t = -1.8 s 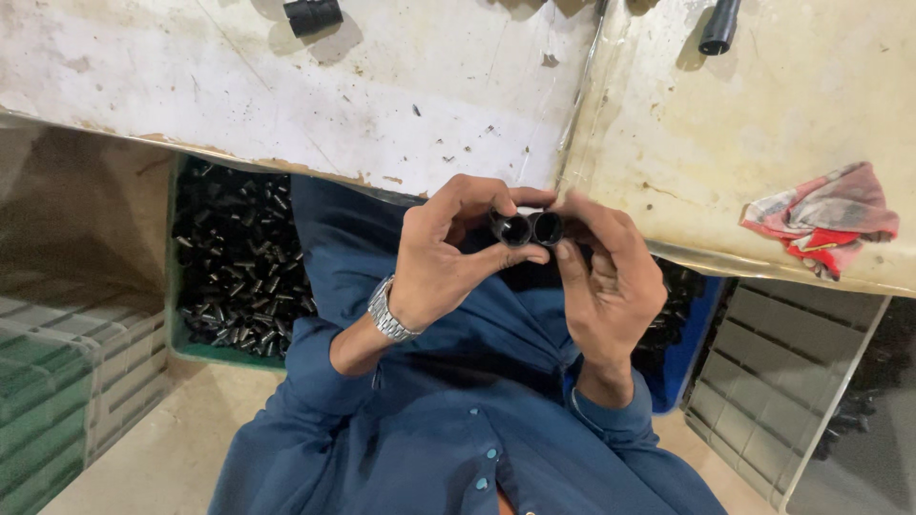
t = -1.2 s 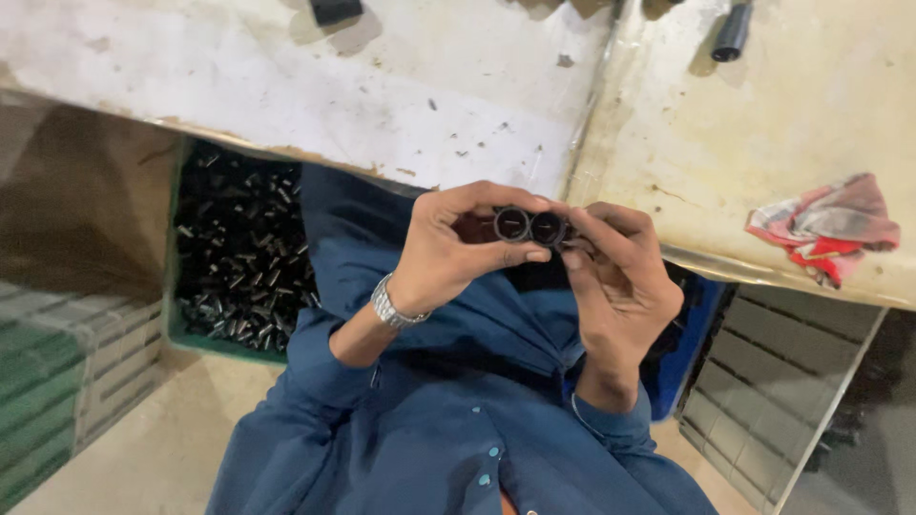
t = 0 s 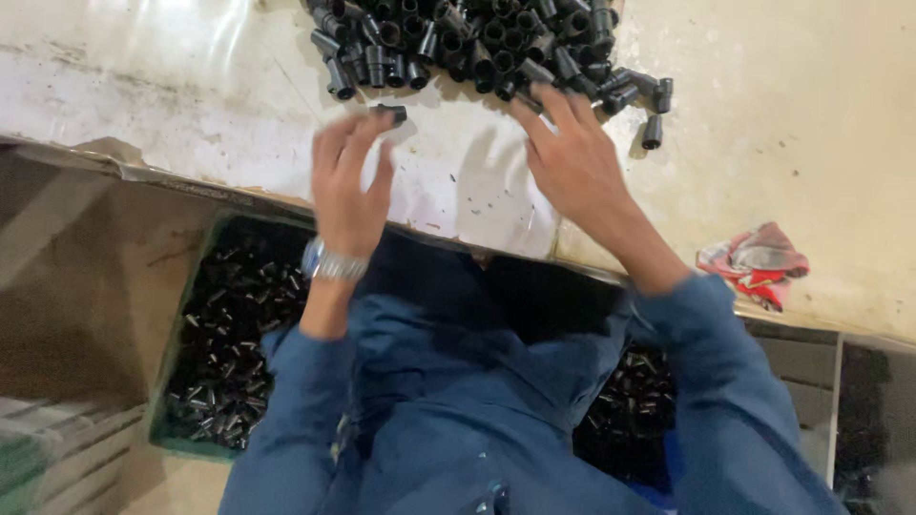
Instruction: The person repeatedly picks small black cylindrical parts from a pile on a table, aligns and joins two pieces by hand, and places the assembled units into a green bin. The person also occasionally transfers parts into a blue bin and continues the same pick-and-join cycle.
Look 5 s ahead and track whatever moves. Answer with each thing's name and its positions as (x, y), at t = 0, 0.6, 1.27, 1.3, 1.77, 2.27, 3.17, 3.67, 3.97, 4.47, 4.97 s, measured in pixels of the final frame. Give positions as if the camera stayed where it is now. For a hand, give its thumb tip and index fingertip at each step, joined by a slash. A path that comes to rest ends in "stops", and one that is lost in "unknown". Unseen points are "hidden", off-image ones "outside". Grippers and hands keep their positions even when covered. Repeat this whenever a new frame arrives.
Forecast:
black cylindrical plastic part: (389, 114) (386, 129) (477, 225) (485, 229) (529, 259) (520, 254) hidden hidden hidden hidden hidden
black cylindrical plastic part: hidden (559, 162) (561, 212) (567, 223) (559, 262) (546, 266) (725, 248) hidden hidden hidden hidden
black cylindrical plastic part: hidden hidden (555, 154) (555, 154) (555, 154) (555, 154) (555, 154) (555, 154) (555, 154) (549, 184) (573, 217)
left hand: (384, 154)/(384, 123) (400, 147)/(378, 132) (489, 245)/(477, 198) (498, 250)/(489, 203) (537, 282)/(536, 239) (528, 273)/(529, 234) unknown
right hand: (533, 150)/(520, 112) (549, 164)/(548, 153) (557, 227)/(570, 191) (565, 236)/(581, 202) (555, 271)/(556, 248) (550, 273)/(545, 250) (741, 253)/(715, 231) (725, 241)/(718, 198) (557, 232)/(546, 188) (566, 199)/(555, 162) (568, 227)/(579, 195)

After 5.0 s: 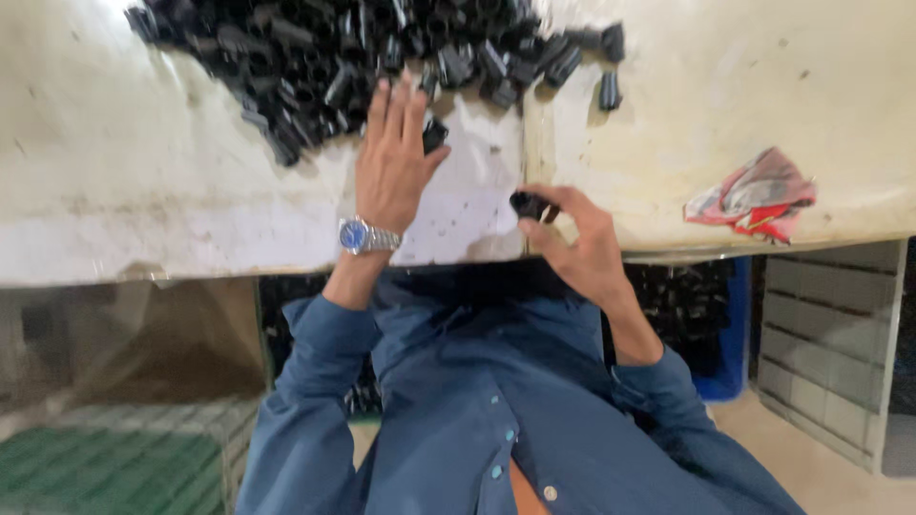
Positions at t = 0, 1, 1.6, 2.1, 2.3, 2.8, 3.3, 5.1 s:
black cylindrical plastic part: (532, 206) (523, 220) (558, 269) (528, 273) (519, 269) (530, 276) (561, 286) hidden
black cylindrical plastic part: (432, 134) (472, 229) (509, 265) (498, 265) (490, 261) (497, 271) (498, 275) outside
left hand: (443, 150)/(424, 102) (463, 241)/(450, 237) (507, 281)/(508, 243) (491, 285)/(495, 246) (478, 276)/(491, 238) (499, 292)/(505, 249) (503, 294)/(498, 249) (553, 306)/(559, 306)
right hand: (524, 225)/(528, 190) (523, 240)/(513, 204) (548, 294)/(560, 248) (521, 294)/(526, 249) (512, 291)/(517, 243) (529, 300)/(526, 264) (558, 308)/(556, 260) outside

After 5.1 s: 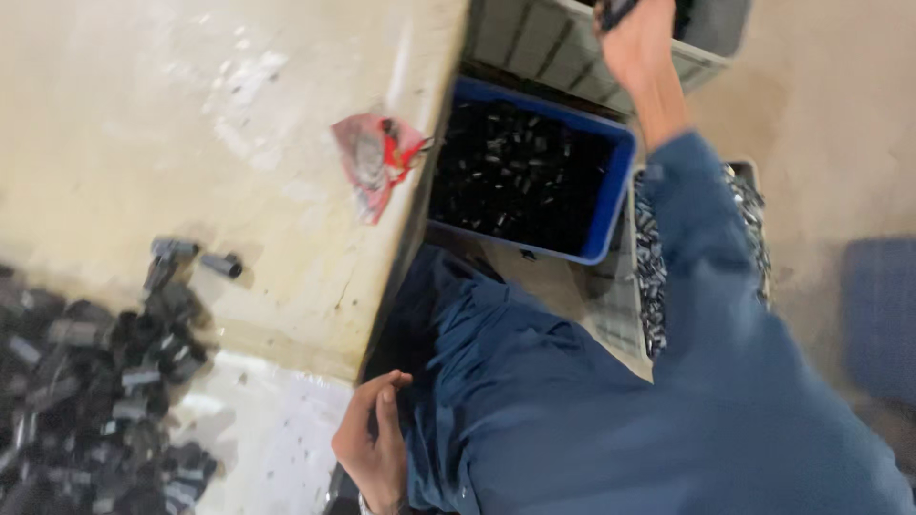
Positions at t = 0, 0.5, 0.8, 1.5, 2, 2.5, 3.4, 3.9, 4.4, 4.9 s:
black cylindrical plastic part: hidden (322, 383) (305, 452) (302, 475) (306, 474) (427, 228) hidden hidden hidden hidden
pile of black plastic parts: (93, 401) (93, 401) (93, 401) (93, 401) (93, 401) (93, 401) outside outside outside outside
left hand: (384, 384)/(391, 372) (315, 441)/(303, 436) (300, 492)/(250, 499) (302, 506)/outside (331, 505)/(273, 509) (308, 449)/(283, 437) (209, 482)/outside (255, 441)/(166, 475) (253, 448)/(161, 490) (258, 446)/(175, 485)
right hand: outside (329, 404)/(299, 354) (306, 445)/(290, 425) (298, 434)/(316, 450) (335, 468)/(296, 437) (428, 238)/(421, 203) outside (127, 479)/(76, 481) outside (104, 406)/(45, 434)

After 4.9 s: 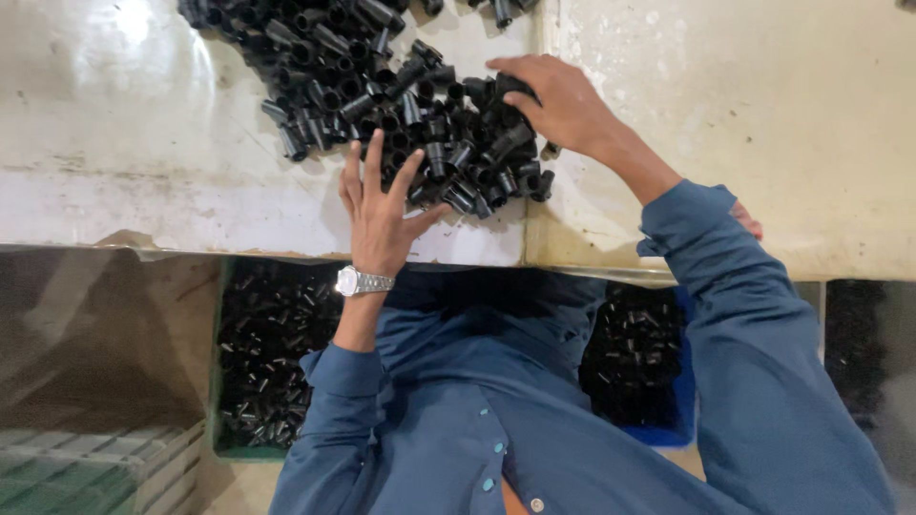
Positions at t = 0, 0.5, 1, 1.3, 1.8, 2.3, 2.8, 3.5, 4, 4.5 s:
black cylindrical plastic part: (515, 92) (593, 214) (555, 253) (540, 258) (534, 268) (527, 264) (538, 266) (571, 284) (589, 297) (731, 387)
black cylindrical plastic part: hidden hidden (477, 187) (498, 257) (493, 250) (497, 257) (495, 260) (523, 286) (527, 285) (696, 347)
pile of black plastic parts: (401, 100) (428, 145) stops
left hand: (442, 210)/(418, 153) (452, 177)/(444, 146) (475, 202)/(474, 164) (495, 271)/(478, 238) (488, 266)/(498, 234) (482, 270)/(502, 249) (504, 281)/(493, 239) (503, 301)/(519, 297) (493, 292)/(498, 252) (515, 282)/(525, 265)
right hand: (504, 95)/(484, 58) (589, 218)/(598, 193) (540, 268)/(552, 239) (521, 274)/(539, 237) (520, 281)/(543, 243) (516, 285)/(531, 240) (533, 281)/(544, 243) (548, 305)/(552, 274) (536, 299)/(548, 265) (697, 370)/(736, 351)

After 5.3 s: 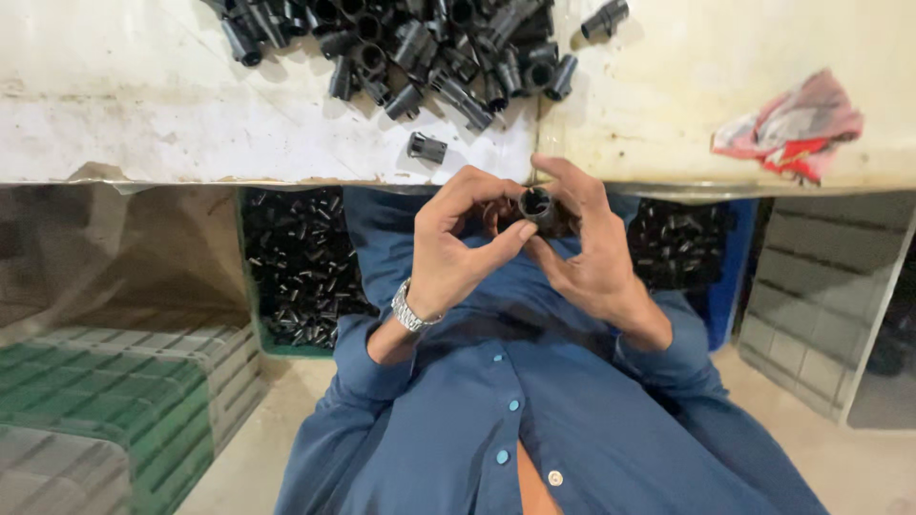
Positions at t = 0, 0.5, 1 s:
left hand: (529, 228)/(519, 191) (517, 206)/(512, 172) (516, 209)/(507, 174)
right hand: (527, 235)/(548, 164) (549, 212)/(548, 185) (555, 209)/(546, 186)

